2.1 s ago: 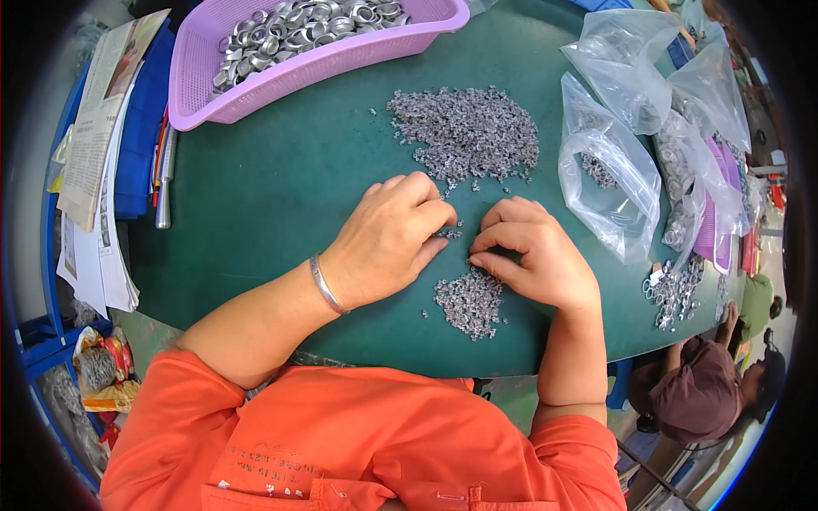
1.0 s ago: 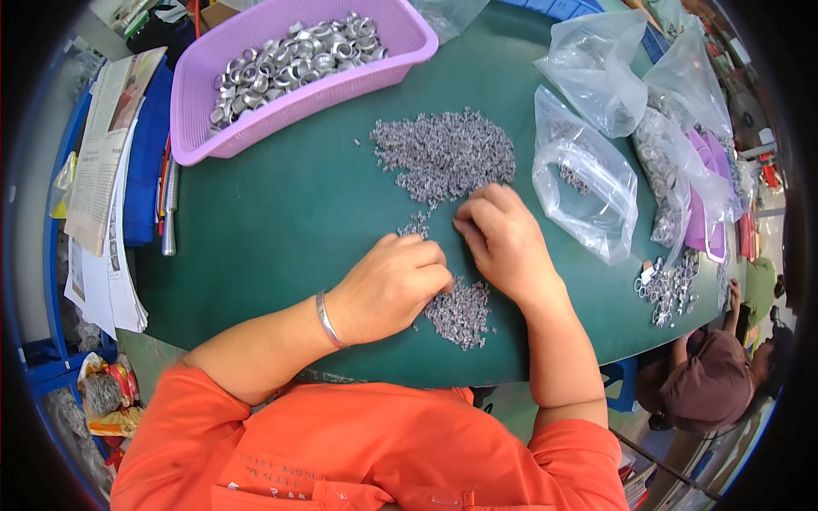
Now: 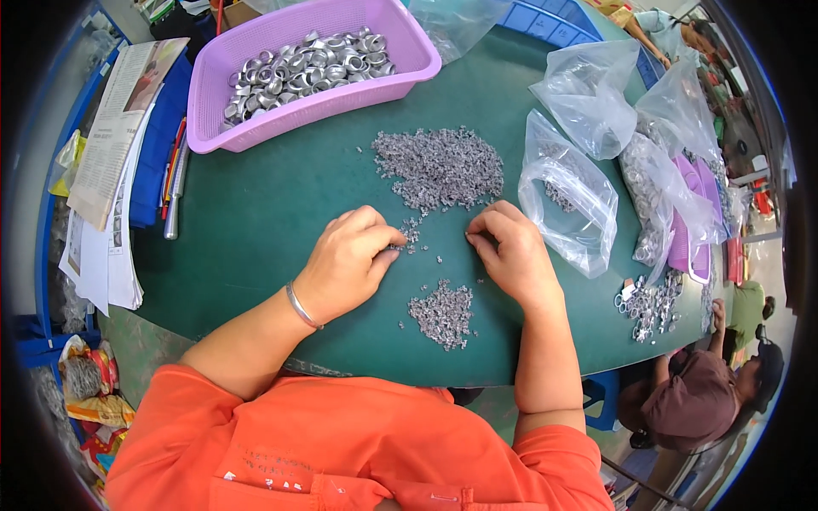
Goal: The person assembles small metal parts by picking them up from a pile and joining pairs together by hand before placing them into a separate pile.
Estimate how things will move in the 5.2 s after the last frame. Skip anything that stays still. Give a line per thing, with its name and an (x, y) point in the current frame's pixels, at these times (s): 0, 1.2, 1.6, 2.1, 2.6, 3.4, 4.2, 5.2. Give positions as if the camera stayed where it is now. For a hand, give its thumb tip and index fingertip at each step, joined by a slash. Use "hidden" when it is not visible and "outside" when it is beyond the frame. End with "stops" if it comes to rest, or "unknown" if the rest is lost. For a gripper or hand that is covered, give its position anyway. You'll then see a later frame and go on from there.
left hand: (392, 253)/(401, 241) (392, 264)/(405, 253) (389, 257)/(394, 246) (391, 263)/(395, 252) (396, 262)/(395, 255) (393, 264)/(394, 260) (397, 255)/(401, 247) (381, 240)/(383, 233)
right hand: (474, 235)/(473, 228) (444, 270)/(438, 260) (432, 268)/(427, 254) (432, 279)/(430, 268) (432, 282)/(425, 273) (417, 264)/(417, 257) (428, 258)/(425, 248) (435, 245)/(436, 239)

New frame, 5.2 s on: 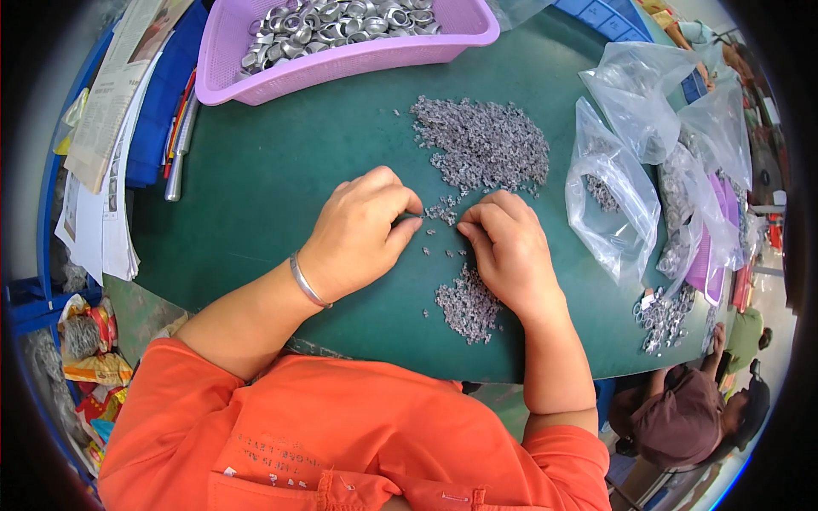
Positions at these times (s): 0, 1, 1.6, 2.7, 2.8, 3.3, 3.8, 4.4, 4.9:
small grey metal part: hidden hidden hidden hidden hidden (443, 232) (445, 239) (447, 251) (436, 248)
left hand: (409, 216)/(412, 210) (420, 243)/(436, 225) (425, 245)/(434, 236) outside outside (398, 114)/(406, 97) (434, 241)/(434, 235) (438, 251)/(440, 247) (430, 239)/(436, 232)
right hand: (466, 227)/(469, 222) (476, 239)/(461, 221) (474, 249)/(475, 239) (436, 242)/(438, 235) (437, 241)/(438, 235) (496, 218)/(496, 211) (488, 243)/(486, 235) (483, 242)/(483, 236) (486, 248)/(488, 244)

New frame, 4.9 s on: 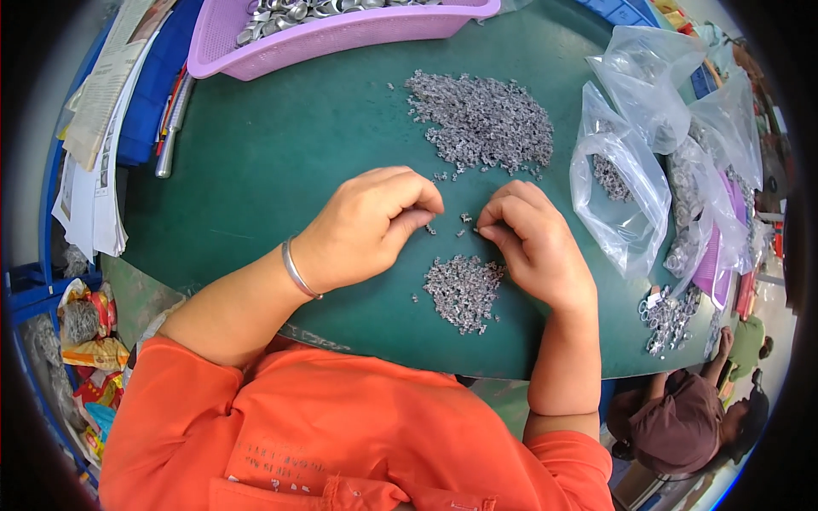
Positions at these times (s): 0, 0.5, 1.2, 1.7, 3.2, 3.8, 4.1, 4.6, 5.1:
small grey metal part: (476, 230) (458, 238) hidden hidden hidden hidden hidden hidden hidden
left hand: (424, 221)/(431, 212) (420, 234)/(422, 229) (417, 249)/(414, 245) (418, 220)/(419, 217) (414, 214)/(420, 203) (416, 219)/(427, 212) (425, 232)/(431, 227) (418, 230)/(427, 221) (416, 196)/(414, 180)
right hand: (485, 232)/(487, 228) (467, 244)/(465, 235) (473, 230)/(479, 224) (475, 246)/(474, 237) (477, 236)/(478, 225) (479, 241)/(476, 230) (464, 227)/(466, 218) (475, 236)/(472, 226) (478, 228)/(475, 218)

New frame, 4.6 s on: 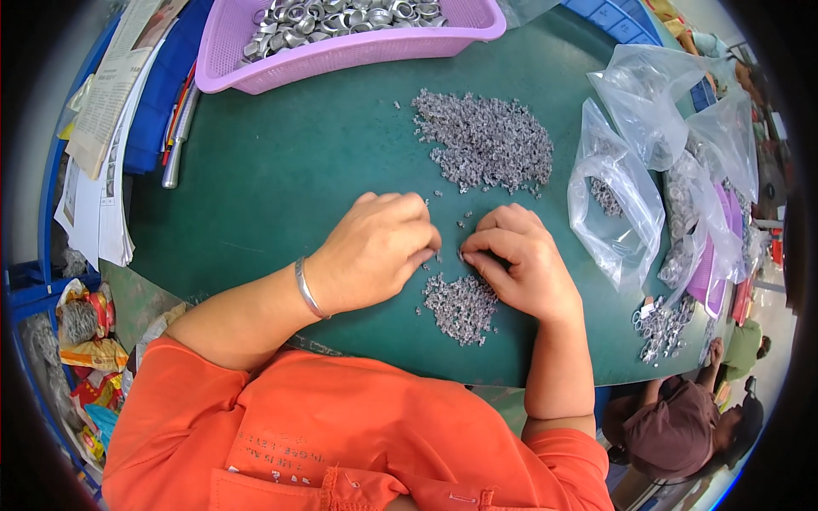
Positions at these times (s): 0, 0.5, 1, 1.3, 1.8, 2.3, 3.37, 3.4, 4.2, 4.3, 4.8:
left hand: (421, 245)/(430, 237) (419, 212)/(418, 197) (418, 211)/(424, 202) (439, 270)/(444, 268) (408, 215)/(426, 200) (412, 214)/(422, 208) (413, 230)/(418, 226) (413, 229)/(419, 225) (412, 229)/(423, 223) (412, 229)/(423, 224) (421, 237)/(433, 228)
right hand: (475, 251)/(472, 242) (478, 243)/(476, 234) (488, 237)/(473, 219) (495, 247)/(466, 223) (487, 229)/(460, 202) (484, 235)/(481, 224) (456, 252)/(454, 244) (460, 250)/(458, 242) (468, 239)/(466, 230) (466, 240)/(464, 228) (486, 242)/(486, 235)

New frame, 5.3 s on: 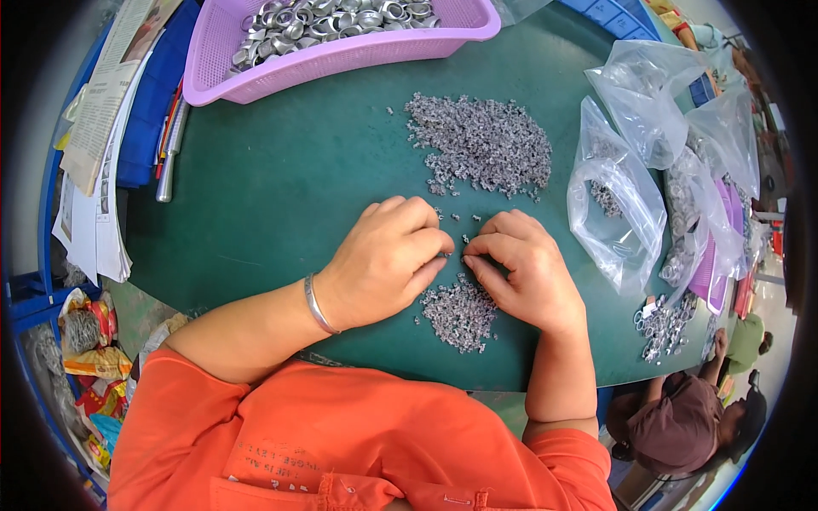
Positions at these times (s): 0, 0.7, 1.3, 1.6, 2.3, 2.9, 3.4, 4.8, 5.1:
left hand: (433, 259)/(442, 250) (418, 238)/(429, 233) (415, 236)/(426, 232) (413, 243)/(423, 239) (420, 222)/(427, 214) (427, 230)/(428, 227) (405, 232)/(411, 223) (412, 231)/(418, 223) (426, 235)/(433, 225)
right hand: (473, 261)/(473, 256) (469, 249)/(470, 242) (485, 239)/(484, 230) (484, 223)/(484, 215) (450, 223)/(449, 214) (481, 228)/(478, 217) (482, 253)/(455, 231) (462, 243)/(459, 233) (471, 241)/(470, 234)

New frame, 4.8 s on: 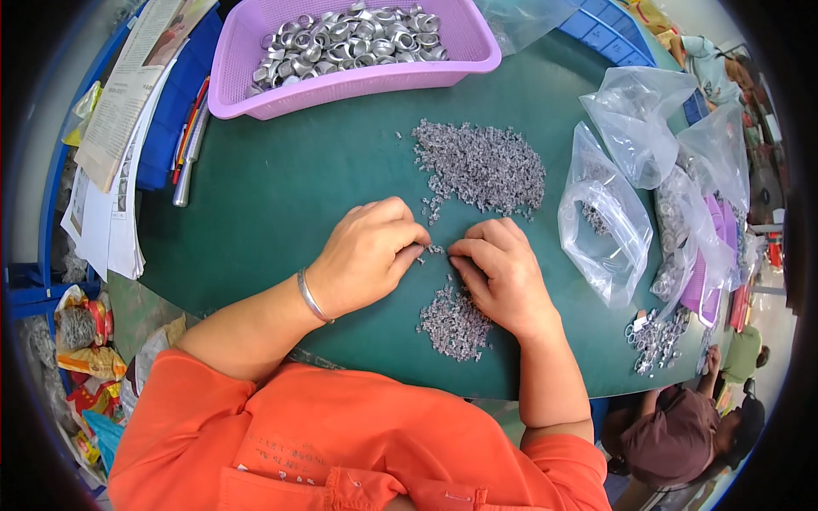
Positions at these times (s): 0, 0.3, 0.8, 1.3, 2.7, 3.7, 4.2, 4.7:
left hand: (415, 248)/(421, 240) (427, 251)/(434, 242) (433, 256)/(441, 251) (420, 238)/(426, 232) (415, 247)/(413, 244) (404, 239)/(403, 237) (429, 289)/(427, 284) (407, 230)/(408, 224)
right hand: (460, 260)/(458, 250) (469, 257)/(468, 251) (501, 236)/(502, 228) (472, 266)/(468, 257) (443, 254)/(444, 247) (440, 269)/(437, 258) (457, 243)/(457, 234) (475, 246)/(445, 220)

